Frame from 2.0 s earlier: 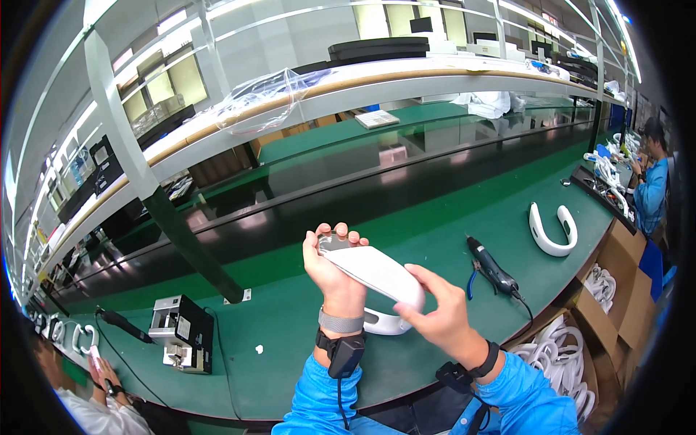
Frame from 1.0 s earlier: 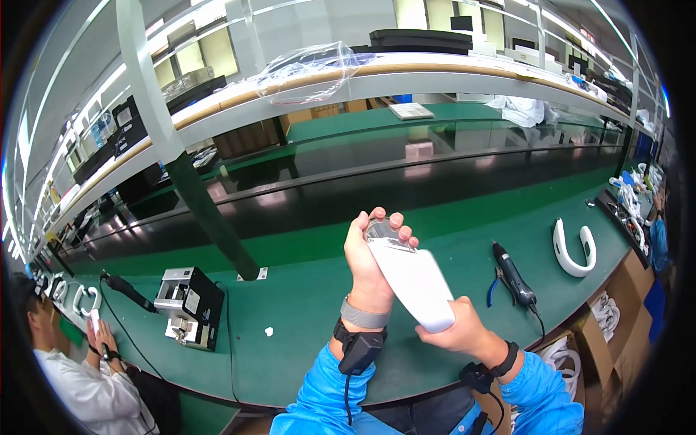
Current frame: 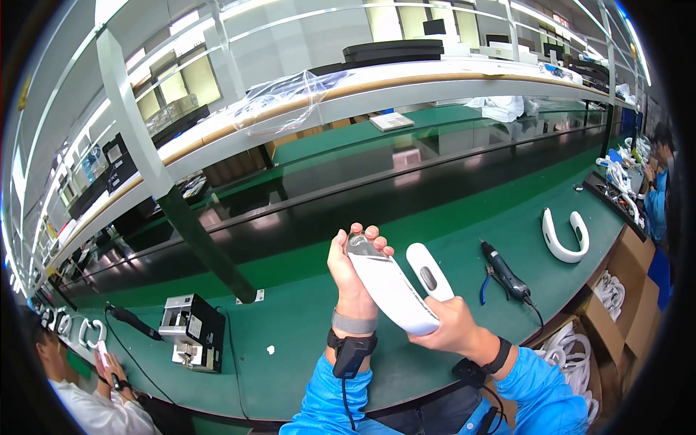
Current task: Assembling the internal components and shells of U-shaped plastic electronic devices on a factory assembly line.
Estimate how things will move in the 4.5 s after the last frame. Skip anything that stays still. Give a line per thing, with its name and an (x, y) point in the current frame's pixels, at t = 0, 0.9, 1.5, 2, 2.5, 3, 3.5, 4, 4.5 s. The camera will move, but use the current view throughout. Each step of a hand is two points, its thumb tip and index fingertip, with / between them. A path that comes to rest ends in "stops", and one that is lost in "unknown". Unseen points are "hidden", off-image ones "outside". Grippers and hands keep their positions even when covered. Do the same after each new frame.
white U-shaped device body with blue battery: (435, 294) (404, 260) (417, 259) (403, 291) (387, 288) (386, 286) (386, 282) (401, 287) (371, 322)
curved white shell cover: (391, 291) (388, 249) (400, 248) (383, 248) (361, 253) (359, 250) (357, 246) (361, 275) (355, 283)
silver end cap: (361, 246) (407, 217) (433, 217) (399, 212) (371, 216) (370, 215) (368, 210) (336, 227) (306, 242)
left hand: (342, 229)/(355, 233) (404, 267)/(388, 239) (415, 267)/(399, 238) (399, 253)/(383, 239) (370, 249)/(366, 245) (367, 249)/(363, 244) (366, 244)/(360, 242) (306, 233)/(343, 214) (282, 242)/(313, 229)
right hand: (410, 328)/(426, 317) (396, 296)/(399, 282) (404, 291)/(398, 279) (415, 315)/(411, 301) (400, 302)/(406, 296) (400, 300)/(406, 294) (402, 293)/(409, 289) (402, 326)/(398, 316) (378, 323)/(384, 310)

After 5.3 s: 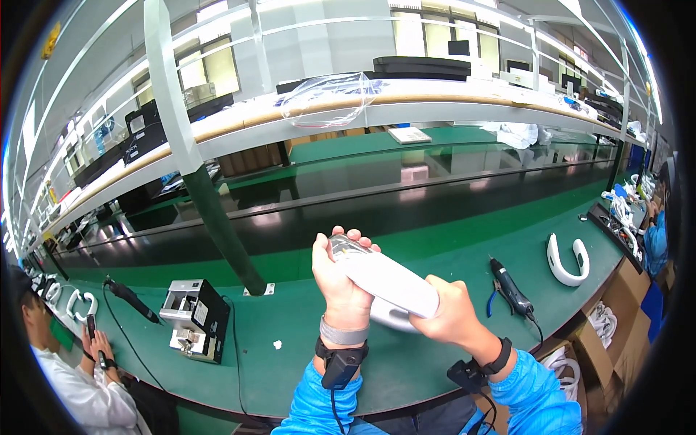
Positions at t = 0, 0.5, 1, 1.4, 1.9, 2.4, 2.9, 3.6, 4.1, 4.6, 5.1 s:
white U-shaped device body with blue battery: (394, 316) (391, 322) (394, 308) (392, 318) (412, 329) (426, 332) (430, 330) (444, 322) (457, 320) (455, 316) (428, 343)
curved white shell cover: (390, 282) (388, 286) (388, 282) (381, 288) (402, 275) (411, 274) (413, 266) (416, 262) (430, 252) (447, 300) (397, 346)
silver end cap: (344, 246) (346, 247) (340, 247) (332, 250) (350, 252) (362, 260) (362, 260) (367, 259) (384, 254) hidden hidden
left hand: (321, 235)/(338, 233) (330, 228)/(344, 233) (326, 229)/(336, 235) (315, 231)/(327, 238) (336, 235)/(347, 243) (346, 242)/(357, 249) (345, 241)/(354, 246) (349, 244)/(358, 249) (367, 231)/(379, 224) (433, 327)/(436, 275) (402, 372)/(383, 325)
right hand: (413, 310)/(422, 300) (407, 350)/(399, 334) (402, 318)/(410, 293) (392, 331)/(406, 289) (409, 302)/(424, 272) (427, 300)/(439, 275) (427, 296)/(447, 268) (442, 293)/(453, 266) (463, 281)/(469, 257) (446, 323)/(461, 254) (435, 351)/(446, 333)

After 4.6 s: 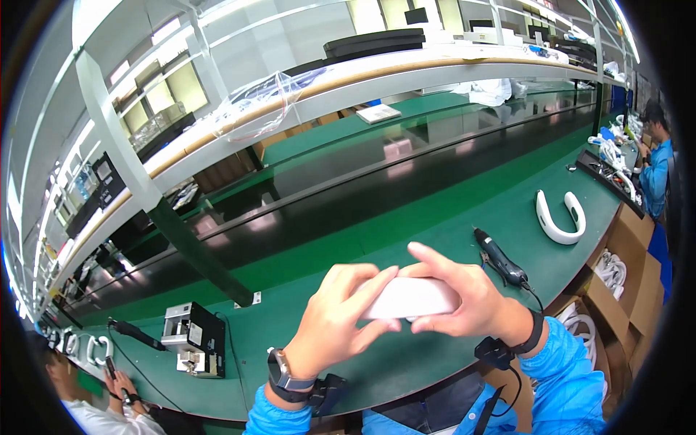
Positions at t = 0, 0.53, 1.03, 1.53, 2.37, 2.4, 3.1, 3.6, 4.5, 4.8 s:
white U-shaped device body with blue battery: (419, 313) (399, 341) (408, 343) outside outside outside outside outside (472, 419) (500, 408)
curved white shell cover: (408, 297) (366, 349) (370, 351) outside outside outside outside outside (363, 352) (327, 293)
silver end cap: hidden hidden hidden (332, 390) (397, 417) (398, 418) (395, 427) (391, 430) (435, 387) (450, 386)
left hand: (399, 325)/(392, 271) (373, 374)/(345, 329) (374, 371)/(354, 345) outside/(390, 430) outside outside outside outside (352, 365)/(349, 341) (321, 306)/(315, 285)
right hand: (412, 320)/(412, 247) (410, 347)/(419, 328) (415, 346)/(427, 332) outside outside outside outside outside (466, 407)/(444, 434) (521, 407)/(498, 432)

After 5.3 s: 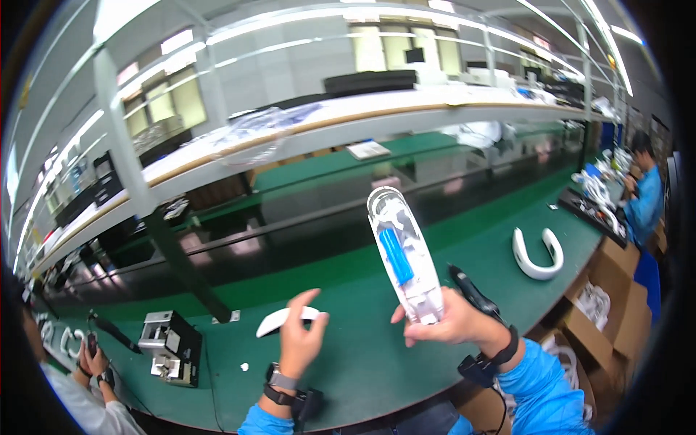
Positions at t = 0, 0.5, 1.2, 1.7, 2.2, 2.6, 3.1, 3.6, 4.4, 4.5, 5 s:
white U-shaped device body with blue battery: (413, 274) (369, 288) (377, 299) (380, 299) (367, 303) (355, 316) (363, 315) (365, 339) (376, 336) (383, 333) (393, 343)
silver end cap: (385, 204) (349, 235) (331, 246) (334, 247) (335, 250) (341, 263) (348, 254) (338, 300) (294, 316) (294, 317) (302, 331)
left hand: (323, 317)/(313, 290) (360, 268)/(367, 259) (319, 252)/(327, 233) (322, 252)/(319, 232) (321, 252)/(321, 230) (339, 258)/(331, 234) (369, 284)/(358, 251) (345, 308)/(336, 290) (267, 291)/(289, 298) (265, 292)/(288, 298) (269, 308)/(296, 310)
right hand: (406, 334)/(395, 318) (365, 322)/(356, 309) (371, 326)/(373, 304) (376, 322)/(370, 306) (362, 335)/(368, 310) (350, 343)/(357, 320) (358, 335)/(359, 313) (369, 350)/(362, 324) (395, 354)/(384, 336) (403, 354)/(391, 336) (411, 365)/(402, 345)

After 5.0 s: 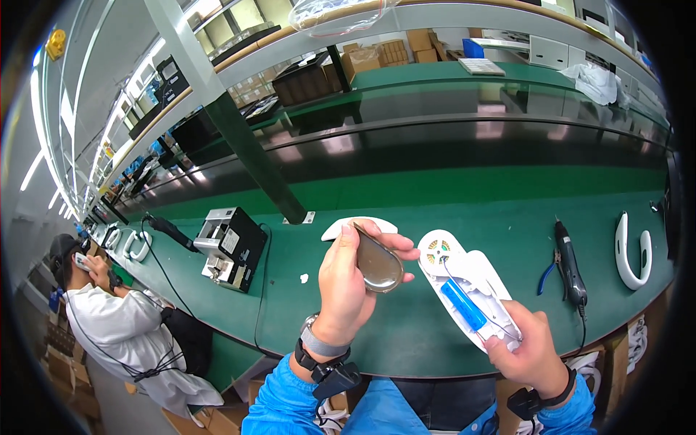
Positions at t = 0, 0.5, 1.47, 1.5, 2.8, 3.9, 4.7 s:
white U-shaped device body with blue battery: (475, 301) (476, 300) (515, 301) stops
silver end cap: (377, 263) (389, 274) (429, 308) (430, 308) (428, 318) (480, 356) (479, 346)
left hand: (342, 224)/(376, 233) (357, 237)/(384, 242) (400, 284)/(423, 275) (402, 285)/(425, 276) (396, 290)/(423, 275) (475, 322)/(503, 324) (469, 315)/(493, 313)
right hand: (487, 343)/(487, 311) (486, 348)/(486, 316) (438, 331)/(447, 317) (440, 332)/(447, 318) (441, 349)/(448, 327) (487, 382)/(502, 345) (485, 362)/(494, 342)

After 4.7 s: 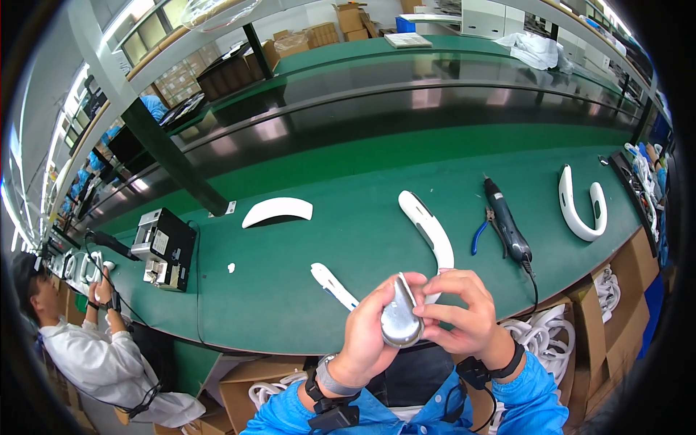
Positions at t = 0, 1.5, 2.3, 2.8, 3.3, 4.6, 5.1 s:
white U-shaped device body with blue battery: (444, 266) (444, 266) (416, 314) (404, 235) (399, 216) (405, 223) (455, 172)
silver end cap: (401, 316) (277, 265) (271, 259) stops
left hand: (387, 285)/(414, 280) (266, 264)/(270, 255) (333, 282)/(333, 250) (376, 193)/(393, 160) (382, 182)/(394, 148) (391, 194)/(403, 160) (413, 228)/(419, 206)
right hand: (416, 332)/(419, 311) (423, 198)/(414, 197) (433, 201)/(425, 196) (389, 271)/(382, 223) (386, 250)/(377, 207) (385, 257)/(380, 219) (455, 176)/(445, 147)

